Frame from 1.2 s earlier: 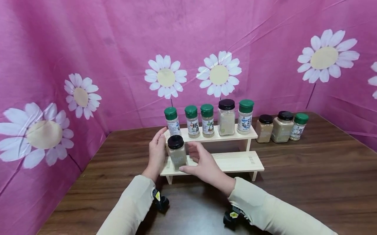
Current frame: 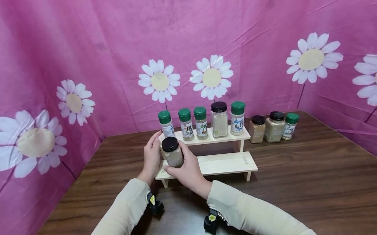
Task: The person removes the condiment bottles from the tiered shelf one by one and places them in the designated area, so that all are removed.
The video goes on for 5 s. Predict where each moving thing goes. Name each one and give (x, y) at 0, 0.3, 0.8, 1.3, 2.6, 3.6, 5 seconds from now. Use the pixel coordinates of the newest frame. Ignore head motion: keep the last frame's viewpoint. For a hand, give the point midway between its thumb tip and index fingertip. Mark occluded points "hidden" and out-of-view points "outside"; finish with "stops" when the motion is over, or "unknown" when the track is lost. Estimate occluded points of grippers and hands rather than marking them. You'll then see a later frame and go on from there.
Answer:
black-lidded square jar of gray-brown spice: (172, 153) (181, 151) (212, 144) (246, 138) (267, 136) (264, 141) (264, 142)
right hand: (172, 154) (180, 152) (211, 149) (244, 142) (270, 137) (267, 142) (242, 119)

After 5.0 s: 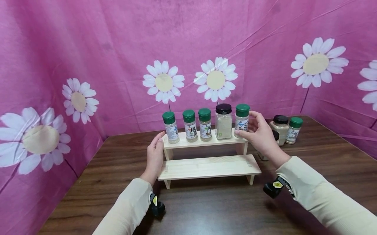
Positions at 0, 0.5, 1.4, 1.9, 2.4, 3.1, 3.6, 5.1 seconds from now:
green-capped shaker with blue and white label: (242, 121) (243, 120) (262, 113) (283, 112) (296, 123) (288, 138) (284, 142) (285, 143)
right hand: (247, 122) (248, 121) (267, 112) (288, 111) (300, 122) (294, 140) (290, 146) (255, 116)

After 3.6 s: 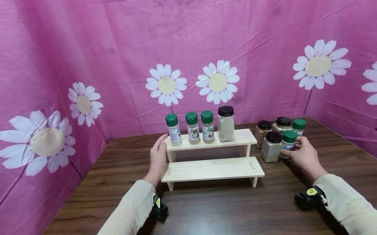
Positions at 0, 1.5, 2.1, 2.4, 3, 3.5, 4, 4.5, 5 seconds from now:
black-lidded square jar of pale powder: (226, 123) (226, 123) (226, 124) (226, 123) (226, 123) (231, 119) (243, 119) (265, 117) (286, 119)
right hand: (294, 147) (257, 118) (231, 122) (229, 123) (230, 123) (234, 118) (247, 117) (269, 116) (289, 118)

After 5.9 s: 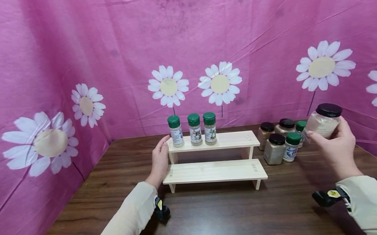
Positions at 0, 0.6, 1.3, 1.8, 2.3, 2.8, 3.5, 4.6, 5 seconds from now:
black-lidded square jar of pale powder: (322, 123) (320, 135) (313, 145) stops
right hand: (323, 124) (323, 137) (317, 146) (317, 147) (323, 127) (308, 112) (239, 119) (214, 130) (214, 130)

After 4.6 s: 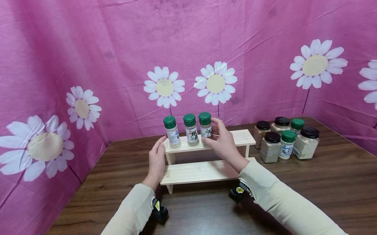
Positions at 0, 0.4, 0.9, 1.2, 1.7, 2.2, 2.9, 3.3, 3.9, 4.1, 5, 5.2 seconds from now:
green-capped shaker with green and white label: (206, 128) (206, 128) (208, 126) (215, 124) (233, 124) (254, 128) (278, 144) (281, 152) (279, 161) stops
right hand: (210, 130) (210, 130) (212, 128) (219, 126) (238, 126) (260, 130) (283, 145) (286, 154) (287, 165) (286, 165) (288, 129) (272, 120)

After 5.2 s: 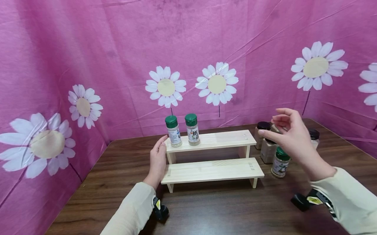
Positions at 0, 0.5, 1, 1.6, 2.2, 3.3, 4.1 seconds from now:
green-capped shaker with black and red lettering: (193, 129) (193, 129) (193, 129) (192, 129) (193, 129) (218, 123) (252, 121)
right hand: (273, 121) (233, 119) (209, 129) (196, 132) (196, 131) (221, 125) (255, 122)

